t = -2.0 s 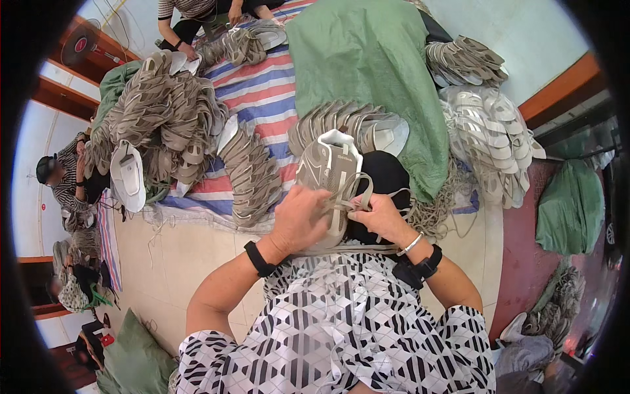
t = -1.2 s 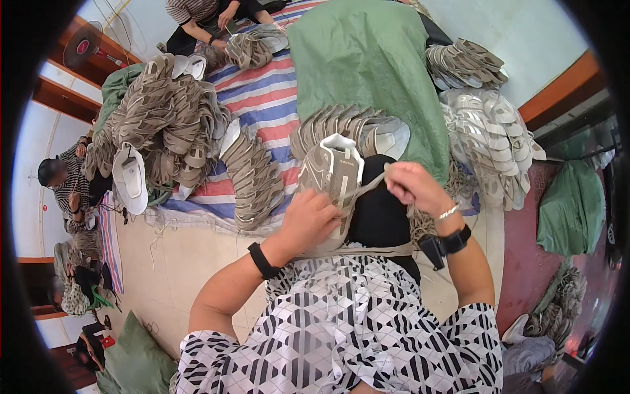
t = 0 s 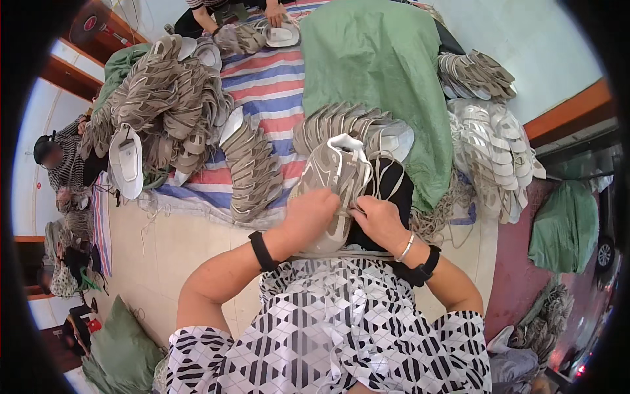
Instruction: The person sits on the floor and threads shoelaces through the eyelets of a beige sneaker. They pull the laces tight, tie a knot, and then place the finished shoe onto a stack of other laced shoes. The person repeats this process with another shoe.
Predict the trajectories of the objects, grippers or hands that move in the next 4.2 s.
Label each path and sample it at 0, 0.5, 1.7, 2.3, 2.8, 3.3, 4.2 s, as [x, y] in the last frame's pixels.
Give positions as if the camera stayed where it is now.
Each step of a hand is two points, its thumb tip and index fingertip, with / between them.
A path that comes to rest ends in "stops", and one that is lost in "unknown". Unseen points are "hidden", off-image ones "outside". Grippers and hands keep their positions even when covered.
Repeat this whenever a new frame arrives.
beige sneaker upper: [337, 185] [335, 185] [343, 202] [326, 196] [326, 196] [329, 193] [332, 192]
beige shoelace: [349, 202] [349, 206] [340, 197] [328, 216] [337, 204] stops
left hand: [331, 215]/[335, 209] [341, 238]/[344, 230] [293, 174]/[296, 184] [106, 227]/[104, 227] [310, 173]/[314, 174] [312, 186]/[315, 195] [326, 192]/[317, 195]
right hand: [353, 214]/[361, 211] [377, 176]/[381, 186] [397, 164]/[404, 162] [497, 300]/[502, 297] [385, 198]/[382, 189] [361, 204]/[365, 204] [359, 207]/[361, 206]

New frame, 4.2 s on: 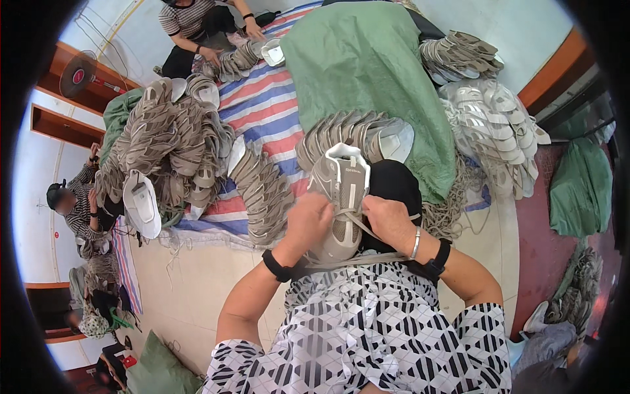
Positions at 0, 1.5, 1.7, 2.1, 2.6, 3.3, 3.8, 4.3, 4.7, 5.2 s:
beige shoelace: [346, 215] [339, 214] [340, 213] [341, 217] [337, 217] [346, 205] [344, 212] [347, 208] [360, 205] [340, 210]
left hand: [331, 203]/[323, 208] [323, 210]/[320, 202] [345, 162]/[343, 170] [352, 198]/[346, 194] [334, 167]/[331, 173] [192, 169]/[193, 167] [288, 211]/[295, 207] [308, 194]/[306, 191] [332, 204]/[329, 188] [318, 203]/[313, 200]
right hand: [366, 212]/[368, 210] [354, 215]/[356, 206] [357, 214]/[359, 207] [363, 209]/[365, 209] [362, 217]/[362, 206] [491, 181]/[494, 180] [436, 172]/[437, 170] [372, 199]/[372, 192] [454, 186]/[453, 187] [350, 224]/[355, 216]

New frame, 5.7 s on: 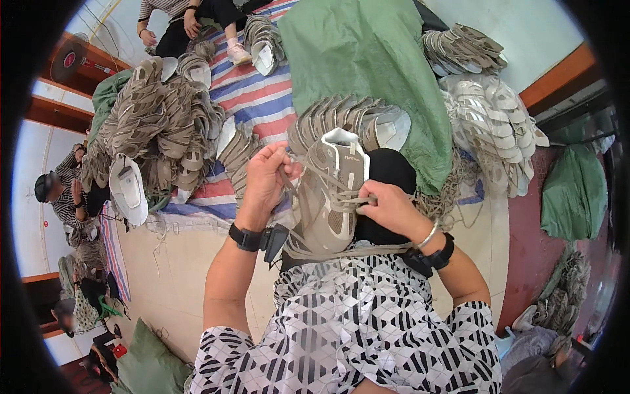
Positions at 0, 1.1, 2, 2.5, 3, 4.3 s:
left hand: [280, 146]/[287, 144] [244, 144]/[249, 138] [271, 181]/[274, 178] [317, 183]/[315, 172] [329, 190]/[331, 182] [323, 188]/[316, 192]
right hand: [361, 207]/[365, 201] [368, 196]/[371, 186] [452, 211]/[449, 217] [399, 163]/[401, 158] [370, 196]/[369, 195] [362, 195]/[364, 196]

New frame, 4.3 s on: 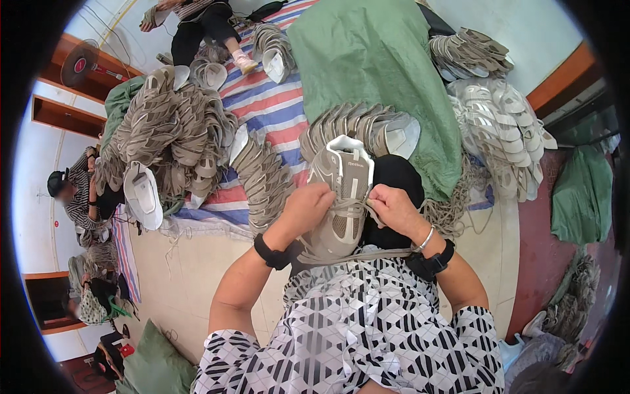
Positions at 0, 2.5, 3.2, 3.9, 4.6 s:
beige shoelace: [348, 206] [341, 210] [361, 201] [366, 219] [353, 197]
left hand: [332, 196]/[326, 200] [340, 159]/[350, 156] [269, 127]/[275, 124] [363, 202]/[362, 197] [150, 152]/[151, 151]
right hand: [370, 202]/[372, 204] [368, 153]/[365, 170] [547, 138]/[541, 148] [479, 379]/[463, 376] [573, 212]/[572, 213]

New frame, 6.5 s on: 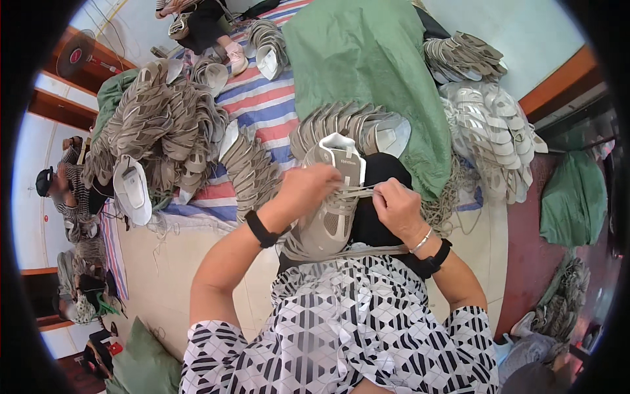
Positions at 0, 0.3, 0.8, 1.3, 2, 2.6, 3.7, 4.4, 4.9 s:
left hand: [338, 185]/[337, 175] [327, 187]/[322, 181] [296, 177]/[293, 177] [328, 204]/[322, 201] [331, 184]/[325, 177] [294, 168]/[296, 171] [322, 188]/[320, 190] [298, 169]/[301, 172] [307, 166]/[313, 162]
right hand: [377, 194]/[383, 194] [377, 193]/[384, 197] [356, 205]/[355, 198] [345, 200]/[344, 201] [417, 188]/[422, 197] [389, 166]/[385, 161] [365, 194]/[362, 188] [360, 189]/[362, 188] [392, 118]/[385, 121]

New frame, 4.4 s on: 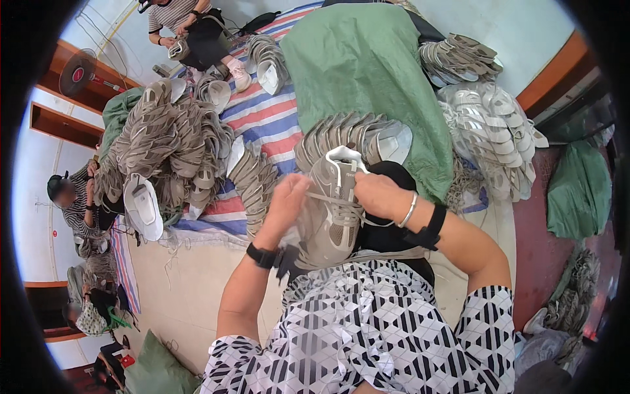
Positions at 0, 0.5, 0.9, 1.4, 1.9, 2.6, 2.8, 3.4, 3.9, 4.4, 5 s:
beige shoelace: [342, 206] [350, 205] [348, 208] [348, 208] [347, 209] [348, 208] [346, 207] [350, 206] [355, 208] [371, 208] [345, 201]
left hand: [303, 183]/[307, 186] [311, 180]/[317, 176] [328, 197]/[322, 200] [333, 195]/[323, 197] [322, 195]/[331, 182] [339, 193]/[336, 188] [342, 186]/[342, 182] [334, 186]/[331, 185] [342, 188]/[345, 183] [354, 195]/[354, 192] [373, 244]/[380, 238]
right hand: [364, 199]/[366, 197] [389, 129]/[383, 133] [370, 178]/[361, 181] [367, 181]/[358, 183] [371, 179]/[362, 180] [377, 177]/[370, 178] [380, 174]/[372, 176] [383, 176]/[375, 176] [385, 175]/[377, 174] [389, 169]/[384, 168] [357, 183]/[360, 181]

